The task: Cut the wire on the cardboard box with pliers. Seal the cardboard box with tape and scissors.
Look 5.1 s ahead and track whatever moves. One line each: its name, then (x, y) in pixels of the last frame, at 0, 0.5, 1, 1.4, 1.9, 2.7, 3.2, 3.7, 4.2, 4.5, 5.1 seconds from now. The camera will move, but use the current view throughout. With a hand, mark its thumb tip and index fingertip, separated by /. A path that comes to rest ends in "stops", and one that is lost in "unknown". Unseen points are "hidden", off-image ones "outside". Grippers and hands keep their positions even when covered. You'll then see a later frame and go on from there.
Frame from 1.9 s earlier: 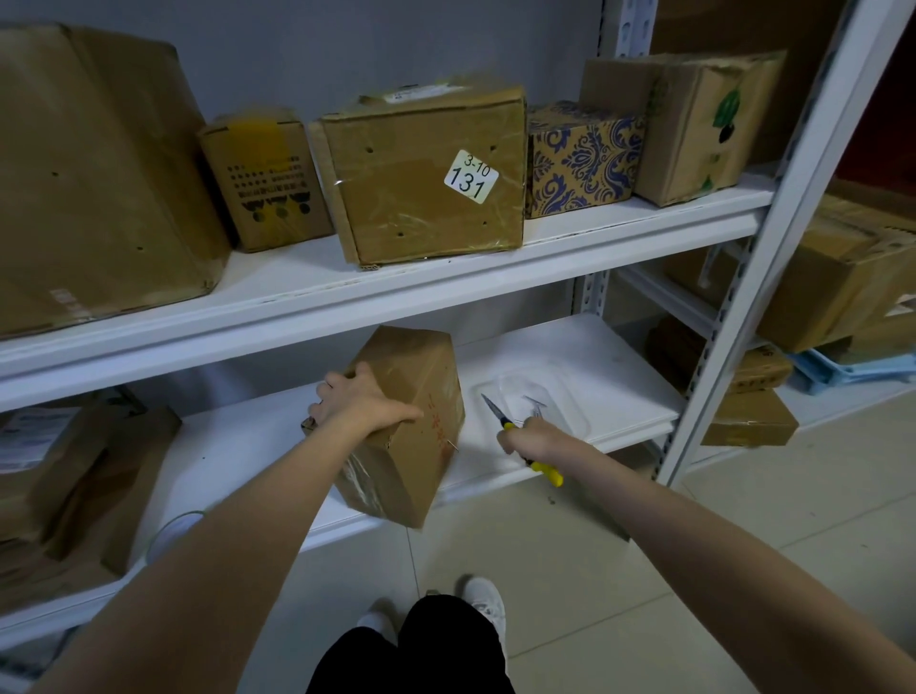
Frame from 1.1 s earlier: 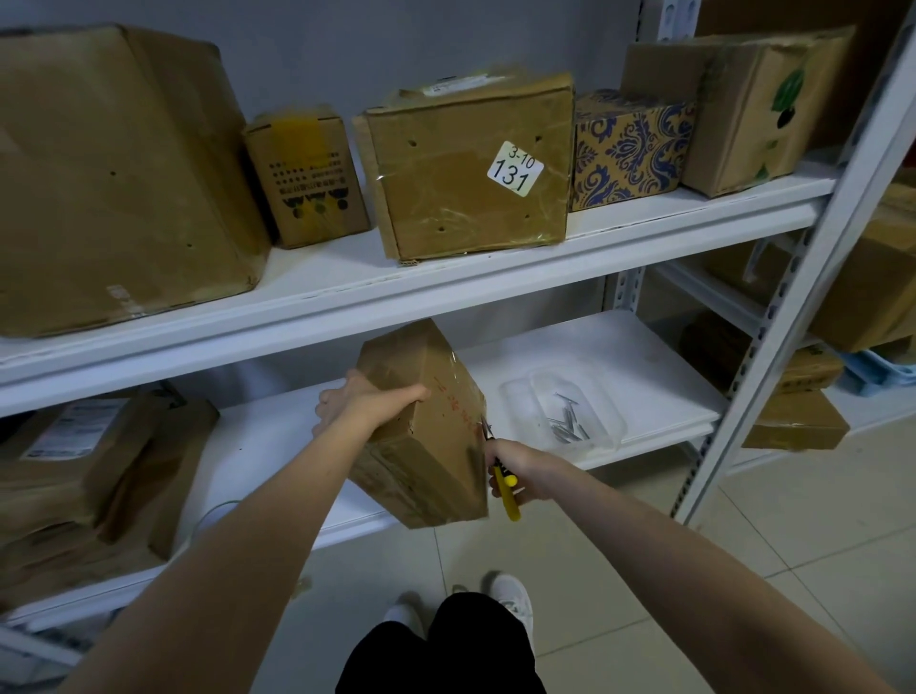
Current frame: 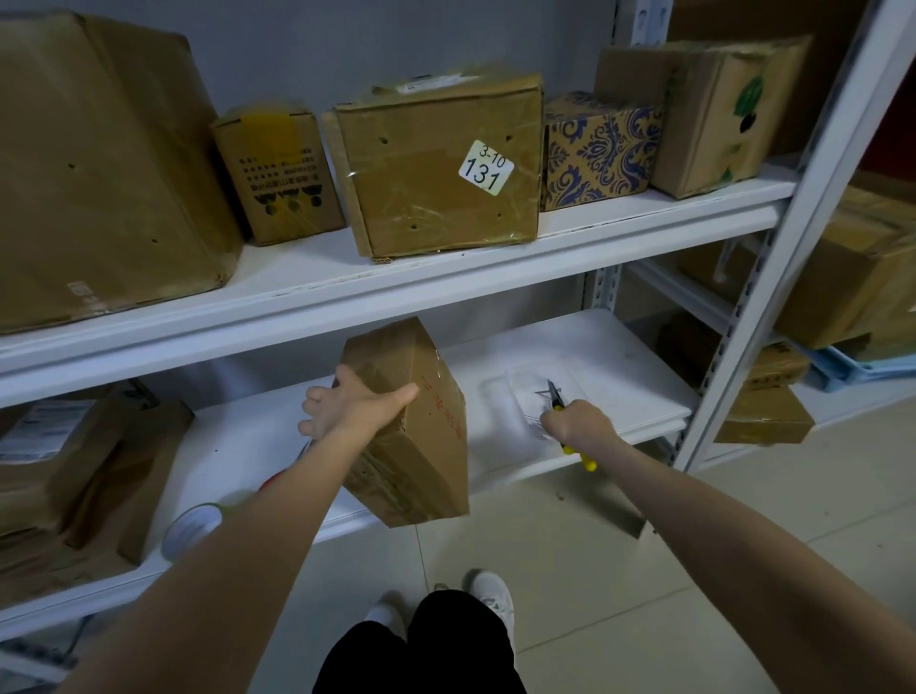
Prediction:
cardboard box with white shipping label: (408, 425) (409, 421) (421, 413) (417, 415) (421, 416) (395, 420) (387, 414) (387, 414) (387, 414) (387, 414) (406, 429)
yellow-handled pliers: (567, 424) (555, 397) (542, 400) (566, 415) (553, 412) stops
left hand: (415, 385)/(344, 372) (418, 386)/(348, 370) (422, 371)/(362, 366) (414, 375)/(358, 365) (360, 406)/(356, 414) (338, 418)/(338, 424) (257, 485)/(258, 498) (205, 507)/(212, 513) (217, 539)/(220, 543) (231, 488)/(234, 496) (361, 469)/(361, 495)
right hand: (553, 420)/(558, 435) (546, 409)/(564, 408) (539, 407)/(546, 404) (498, 395)/(516, 383) (458, 366)/(465, 385) (424, 386)/(427, 368) (285, 462)/(278, 458) (259, 503)/(248, 494) (258, 510)/(246, 513) (244, 481)/(222, 459) (366, 425)/(413, 386)

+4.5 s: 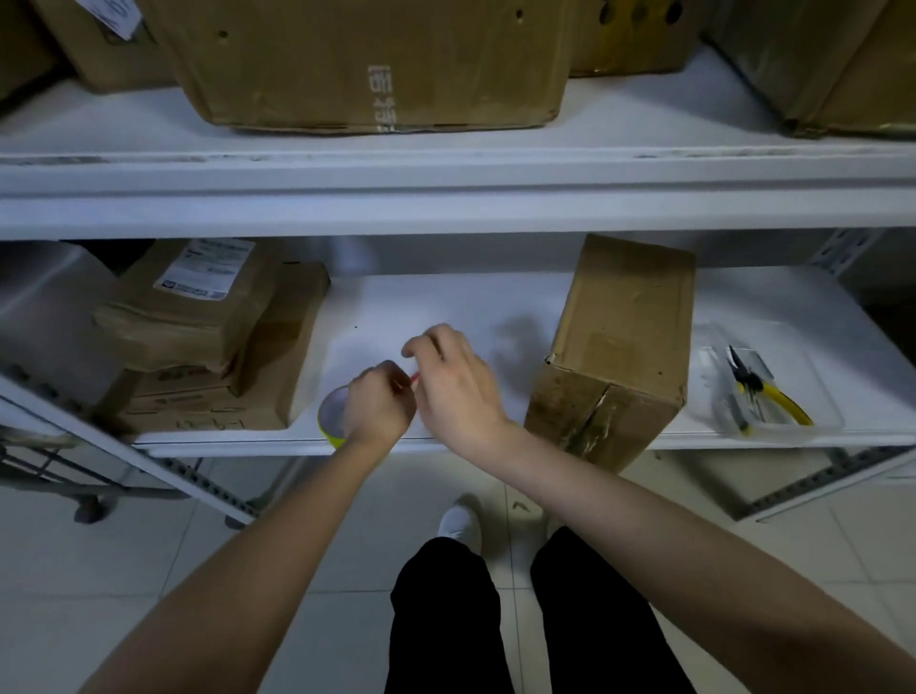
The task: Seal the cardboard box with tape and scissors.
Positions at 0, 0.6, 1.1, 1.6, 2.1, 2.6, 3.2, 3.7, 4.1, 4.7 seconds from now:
cardboard box with white shipping label: (615, 351) (629, 371) (578, 379) stops
yellow tape roll: (341, 416) (341, 416) (341, 416) (341, 416) (360, 406) (360, 419) (333, 424) (369, 442) (367, 418) (460, 460)
left hand: (403, 380)/(404, 390) (559, 402)/(536, 425) (497, 396)/(487, 384) (441, 399)/(431, 393) (386, 414)/(355, 378) (383, 417)/(369, 397) (374, 395)/(372, 385) (382, 403)/(379, 404) (369, 375)/(376, 377) (472, 420)/(479, 433)
right hand: (433, 381)/(415, 352) (633, 364)/(685, 327) (666, 396)/(650, 383) (547, 401)/(529, 372) (406, 390)/(399, 378) (403, 384)/(396, 390) (410, 379)/(400, 385) (417, 393)/(413, 384) (423, 385)/(425, 371) (522, 356)/(526, 379)

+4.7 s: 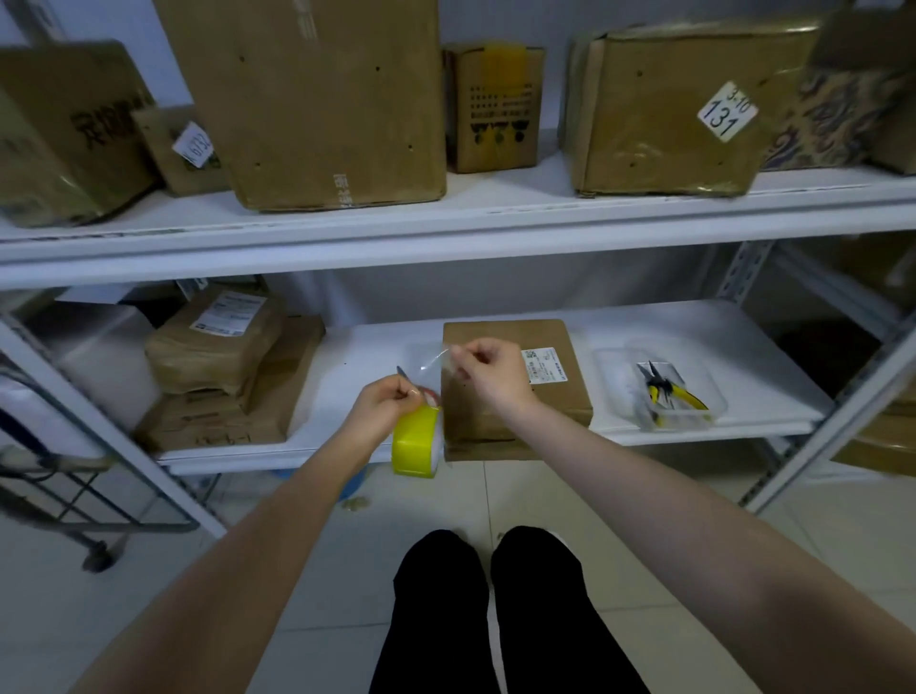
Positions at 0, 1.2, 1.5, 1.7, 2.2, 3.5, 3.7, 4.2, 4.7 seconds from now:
cardboard box with white shipping label: (517, 386) (517, 386) (517, 386) (517, 386) (517, 386) (517, 383) (518, 380) (516, 372) (513, 367)
yellow tape roll: (417, 441) (452, 472) (462, 454) (472, 450) (469, 461) (457, 460) (454, 465) (465, 465) (457, 459)
left hand: (418, 399)/(420, 403) (454, 418)/(463, 430) (453, 402)/(446, 413) (453, 403)/(444, 412) (453, 407)/(446, 423) (472, 417)/(454, 428) (487, 419)/(459, 435) (481, 422)/(457, 442) (409, 394)/(405, 409)
right hand: (451, 351)/(452, 363) (478, 371)/(482, 376) (462, 367)/(470, 369) (464, 370)/(472, 373) (455, 378)/(487, 368) (478, 416)/(473, 371) (479, 412)/(473, 367) (458, 395)/(471, 363) (455, 409)/(468, 365)

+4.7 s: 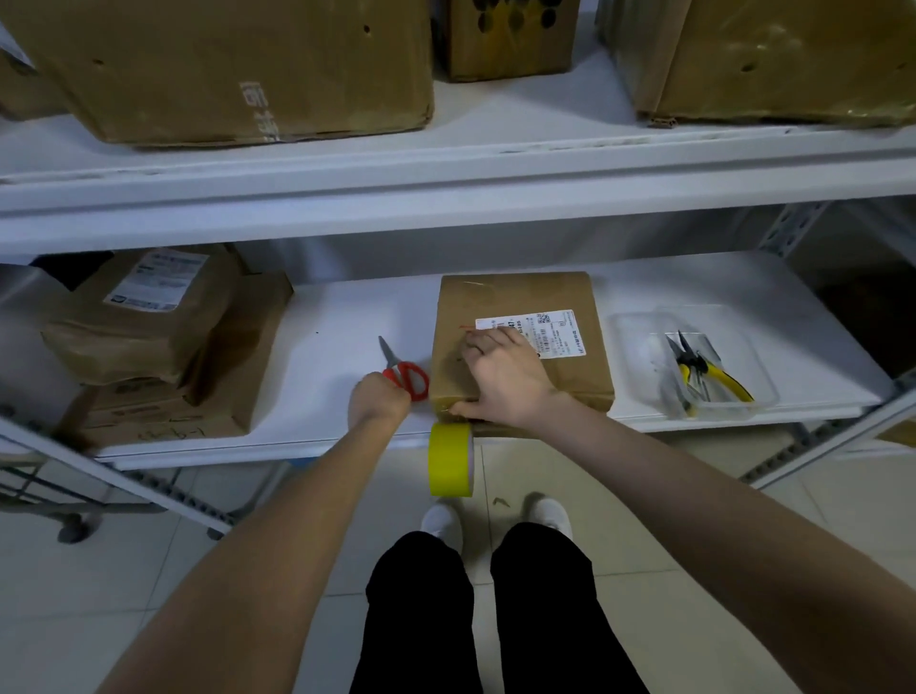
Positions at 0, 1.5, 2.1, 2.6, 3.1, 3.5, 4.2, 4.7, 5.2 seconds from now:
cardboard box with white shipping label: (521, 348) (523, 367) stops
red-handled scissors: (401, 372) (468, 376) (506, 346) (522, 351) (522, 351) (510, 350) (533, 367) (528, 385) (572, 476)
left hand: (393, 381)/(389, 396) (479, 435)/(482, 431) (456, 426)/(445, 431) (456, 426)/(450, 427) (460, 445)/(447, 434) (449, 423)/(447, 422) (451, 430)/(443, 428) stops
right hand: (449, 405)/(465, 346) (463, 410)/(459, 405) (526, 352)/(527, 335) (460, 385)/(463, 368) (456, 385)/(459, 376) (510, 356)/(540, 333) (531, 364)/(560, 350) (534, 393)/(540, 389) (533, 463)/(570, 453)

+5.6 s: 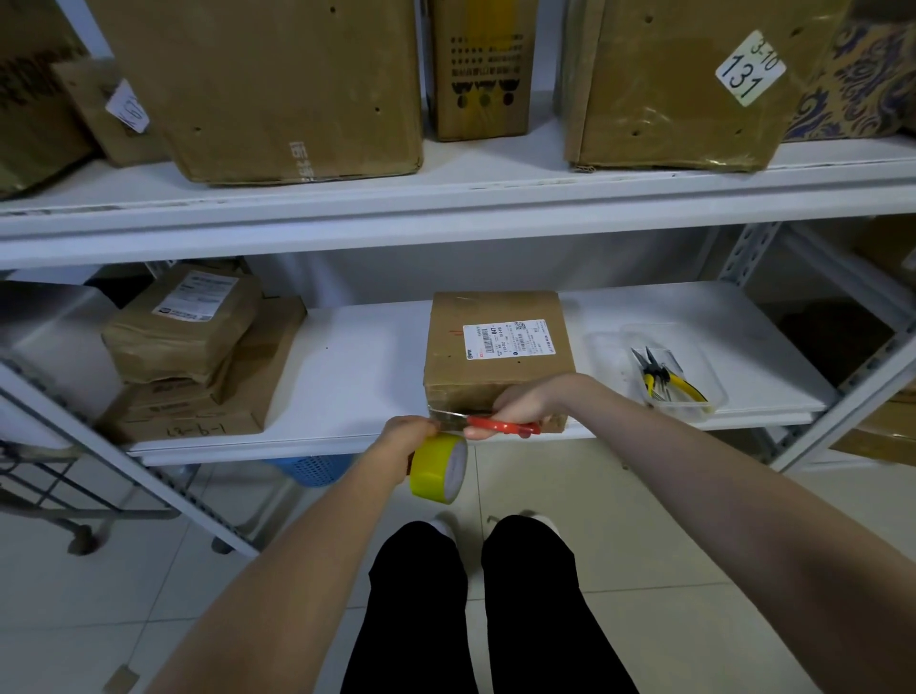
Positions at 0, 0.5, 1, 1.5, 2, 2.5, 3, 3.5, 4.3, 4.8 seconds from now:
cardboard box with white shipping label: (499, 359) (499, 359) (499, 359) (499, 359) (499, 359) (494, 370) (476, 365) stops
yellow tape roll: (438, 468) (411, 474) (410, 467) (421, 455) (416, 456) (420, 461) (393, 443) (442, 442) (496, 417) (476, 454)
red-handled scissors: (487, 422) (482, 423) (496, 443) (570, 419) (488, 354) (508, 321) stops
left hand: (453, 428)/(440, 433) (423, 425)/(405, 423) (415, 423)/(408, 433) (440, 406)/(428, 410) (427, 406)/(423, 416) (431, 416)/(431, 417) (406, 405)/(405, 403) (454, 401)/(455, 400) (505, 406)/(490, 385) (490, 409)/(479, 396)
right hand: (458, 430)/(504, 439) (473, 442)/(508, 436) (481, 456)/(513, 444) (563, 432)/(593, 430) (476, 359)/(507, 350) (489, 441)/(478, 403) (416, 361)/(426, 357) (496, 346)/(488, 348) (518, 366)/(523, 380) (524, 343)/(518, 353)

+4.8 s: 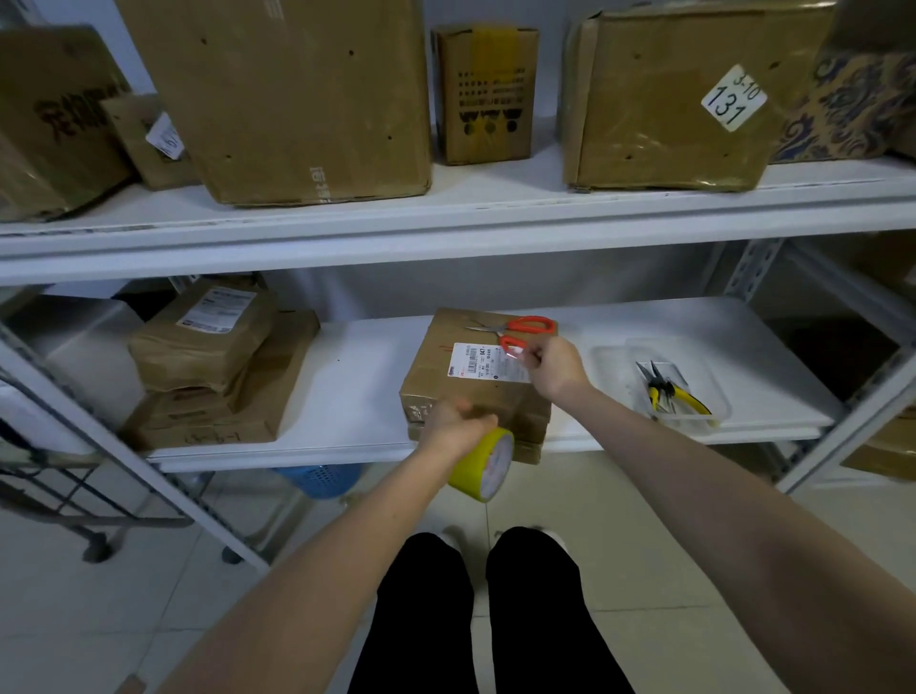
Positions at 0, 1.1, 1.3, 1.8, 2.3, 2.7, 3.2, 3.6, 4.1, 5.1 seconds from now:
yellow tape roll: (481, 462) (460, 465) (464, 462) (462, 462) (472, 458) (474, 485) (475, 470) (471, 474) (466, 481) (466, 486)
red-handled scissors: (515, 333) (515, 333) (515, 333) (515, 333) (515, 333) (515, 333) (515, 333) (509, 334) (499, 350) (521, 440)
left hand: (494, 418)/(484, 406) (472, 426)/(484, 404) (476, 421)/(484, 400) (474, 427)/(485, 404) (478, 437)/(475, 433) (490, 444)/(474, 442) (480, 437)/(468, 435) (471, 437)/(478, 435) (468, 444)/(471, 438) (488, 445)/(475, 430)
right hand: (528, 355)/(522, 365) (497, 374)/(518, 335) (521, 366)/(510, 356) (499, 386)/(490, 365) (481, 397)/(497, 398) (480, 403)/(498, 395) (476, 411)/(494, 389) (519, 355)/(523, 327) (493, 355)/(519, 365) (494, 442)/(538, 455)

